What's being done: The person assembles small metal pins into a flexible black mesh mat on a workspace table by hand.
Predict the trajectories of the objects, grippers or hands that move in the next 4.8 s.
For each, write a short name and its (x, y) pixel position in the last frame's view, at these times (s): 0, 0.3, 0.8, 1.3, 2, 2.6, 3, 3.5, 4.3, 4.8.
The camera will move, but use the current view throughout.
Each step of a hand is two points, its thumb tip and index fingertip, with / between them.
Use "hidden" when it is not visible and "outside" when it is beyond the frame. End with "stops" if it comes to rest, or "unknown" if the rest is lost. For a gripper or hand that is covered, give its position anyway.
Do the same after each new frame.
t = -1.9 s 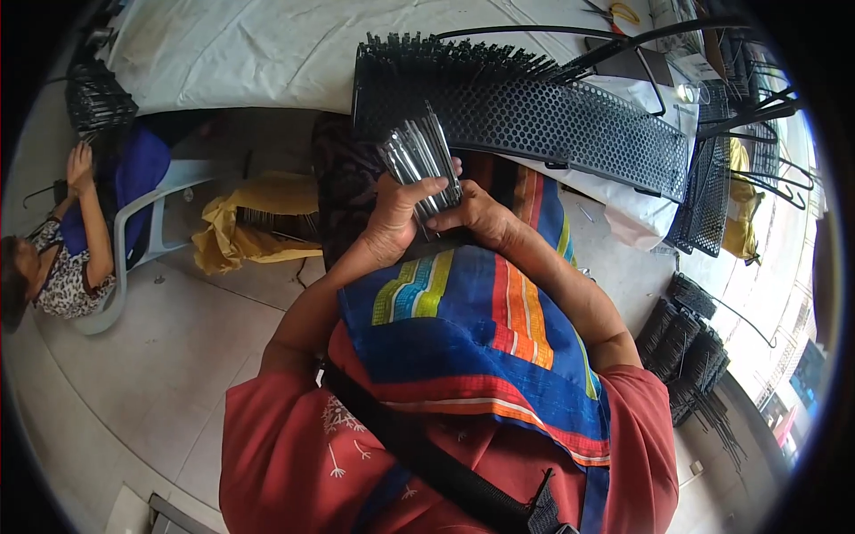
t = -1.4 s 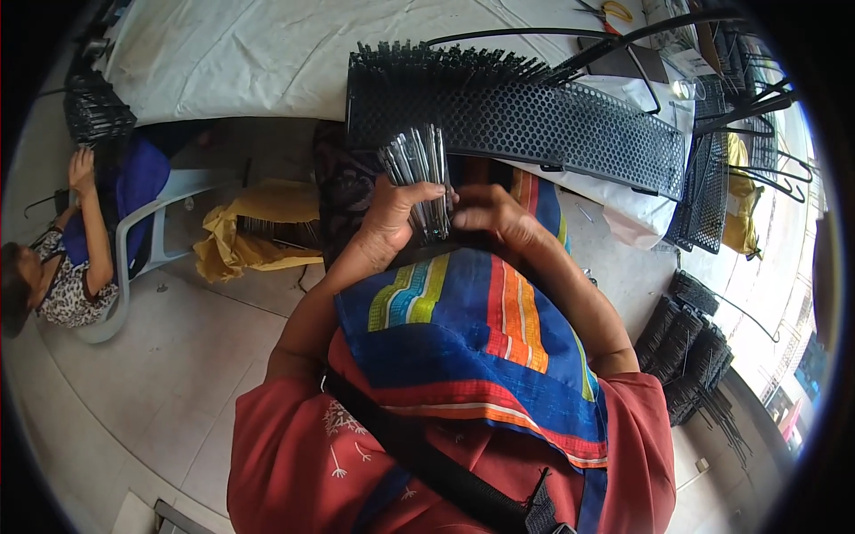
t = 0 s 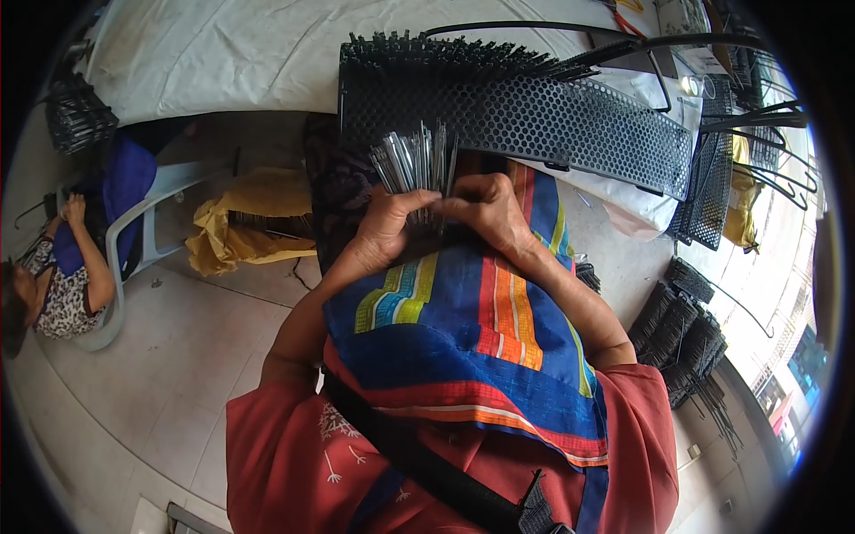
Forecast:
right hand: (440, 208)/(452, 210) (440, 178)/(447, 177) (447, 172)/(454, 179) (449, 177)/(458, 184) (444, 172)/(445, 165) (442, 168)/(447, 168) (447, 171)/(449, 170) (440, 169)/(438, 165) (434, 174)/(440, 167) (438, 180)/(436, 172)

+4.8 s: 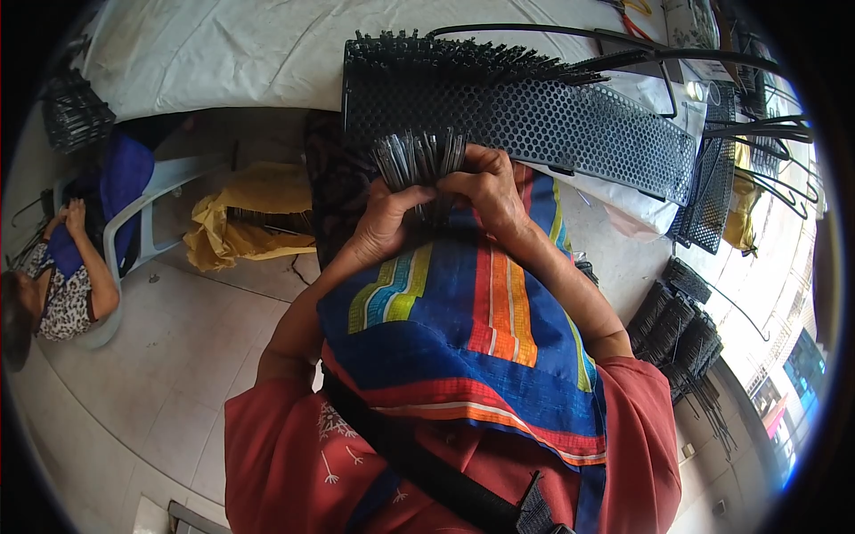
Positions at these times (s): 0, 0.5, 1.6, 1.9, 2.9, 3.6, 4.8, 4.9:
bundle of metal pins: (419, 170) (411, 172) (430, 172) (421, 174) (462, 213) (441, 188) (428, 178) (424, 178)
left hand: (430, 191)/(437, 167) (430, 198)/(434, 174) (444, 162)/(461, 148) (439, 168)/(448, 145) (480, 252)/(492, 219) (456, 224)/(464, 188) (448, 213)/(451, 183) (447, 214)/(450, 185)
right hand: (442, 181)/(439, 173) (454, 169)/(451, 176) (474, 250)/(465, 190) (477, 256)/(452, 197) (470, 174)/(477, 156) (471, 171)/(470, 172) (464, 170)/(468, 174) (463, 170)/(467, 175)

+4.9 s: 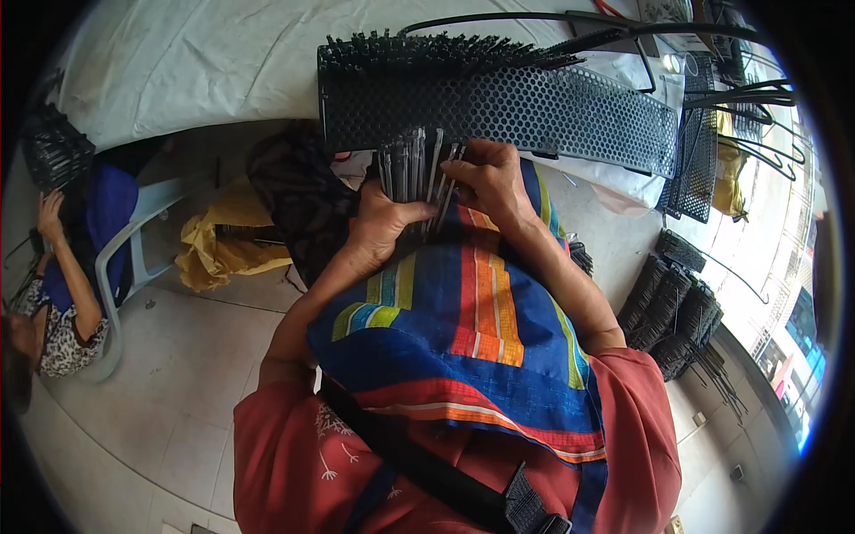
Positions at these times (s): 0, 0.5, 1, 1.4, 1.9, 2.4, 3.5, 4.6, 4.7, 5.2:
bundle of metal pins: (409, 176) (389, 171) (366, 179) (362, 170) (371, 172) (373, 168) (355, 174) (365, 169) (376, 177) (369, 179)
thin metal pin: (449, 188) (454, 178) (381, 84) (349, 67) (349, 82) (342, 76) hidden hidden hidden hidden
left hand: (435, 209)/(435, 180) (414, 199)/(411, 182) (395, 206)/(393, 185) (391, 203)/(388, 187) (400, 198)/(395, 183) (399, 196)/(395, 180) (384, 199)/(382, 182) (397, 201)/(393, 172) (406, 210)/(400, 176) (404, 206)/(398, 173)
right hand: (447, 164)/(451, 169) (456, 151)/(461, 160) (402, 84)/(404, 73) (372, 68)/(370, 58) (365, 86)/(365, 74) (345, 80)/(344, 67) (350, 101)/(335, 72) (396, 146)/(391, 130) (402, 153)/(401, 144) (398, 164)/(400, 162)

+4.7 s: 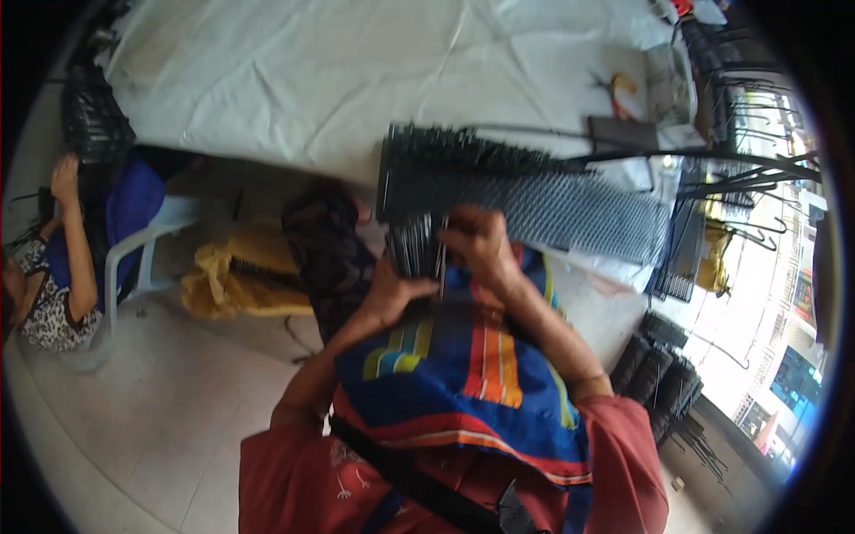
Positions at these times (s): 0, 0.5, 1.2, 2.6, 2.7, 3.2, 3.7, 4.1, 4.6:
thin metal pin: (442, 258) (446, 263) (453, 270) (447, 259) (445, 260) (456, 265) (475, 239) (467, 171) (455, 165)
right hand: (442, 237)/(441, 228) (439, 247)/(441, 245) (451, 249)/(450, 247) (450, 316)/(436, 301) (455, 305)/(444, 294) (454, 241)/(453, 240) (481, 220)/(478, 217) (470, 175)/(472, 165) (446, 171)/(450, 159)

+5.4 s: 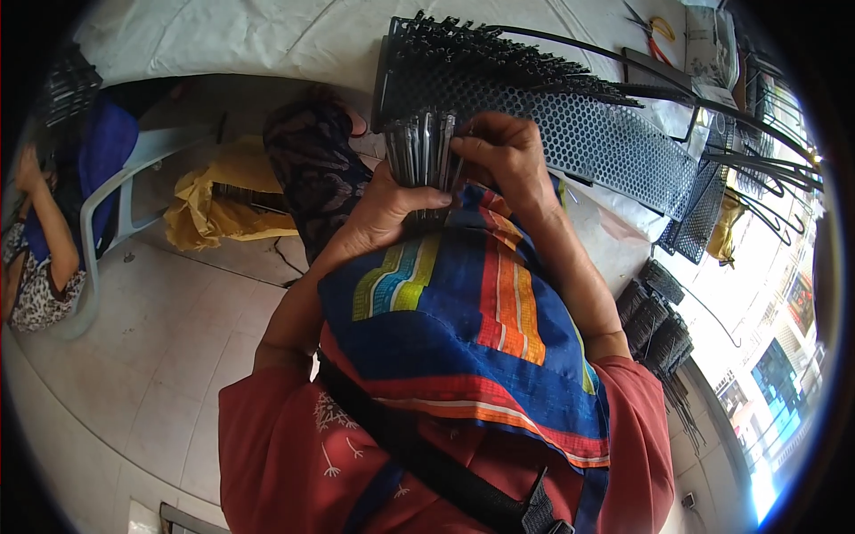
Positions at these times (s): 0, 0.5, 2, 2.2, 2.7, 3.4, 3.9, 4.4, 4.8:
thin metal pin: (460, 168) (468, 177) (502, 76) (499, 73) (488, 66) hidden hidden hidden hidden
left hand: (446, 201)/(450, 167) (445, 200)/(445, 175) (438, 209)/(441, 187) (440, 200)/(445, 176) (446, 194)/(446, 172) (441, 195)/(446, 169) stops
right hand: (456, 142)/(457, 141) (468, 149)/(467, 149) (517, 80)/(517, 65) (512, 78)/(515, 63) (482, 73)/(488, 57) (488, 103)/(489, 82) (476, 143)/(482, 126) (463, 150)/(464, 151) (464, 152)/(465, 150)

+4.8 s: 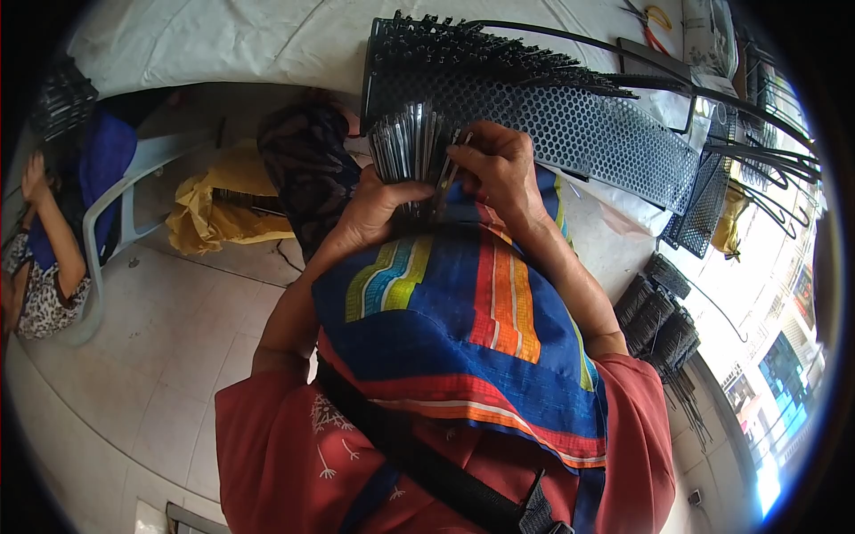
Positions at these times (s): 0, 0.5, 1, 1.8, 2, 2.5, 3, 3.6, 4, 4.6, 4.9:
bundle of metal pins: (407, 156) (394, 150) (404, 154) (411, 152) (411, 152) (427, 158) (420, 155) (420, 156) (424, 154) stops
thin metal pin: (452, 175) (451, 173) (528, 84) (493, 68) hidden hidden hidden hidden hidden hidden hidden
thin metal pin: hidden hidden hidden hidden hidden (466, 167) (466, 171) (539, 88) (520, 85) hidden hidden
left hand: (435, 196)/(436, 165) (428, 186)/(425, 162) (428, 189)/(432, 166) (438, 192)/(438, 172) (437, 191)/(437, 172) (454, 202)/(453, 163) (449, 195)/(450, 167) (446, 192)/(447, 176) (443, 191)/(445, 173) (442, 192)/(447, 170) (448, 198)/(456, 164)
right hand: (452, 151)/(454, 149) (453, 150)/(458, 156) (537, 86)/(540, 77) (483, 70)/(488, 53) (470, 72)/(468, 54) (457, 155)/(468, 161) (458, 155)/(471, 162) (543, 90)/(552, 83) (518, 85)/(525, 75) (502, 103)/(509, 92) (464, 157)/(470, 160)

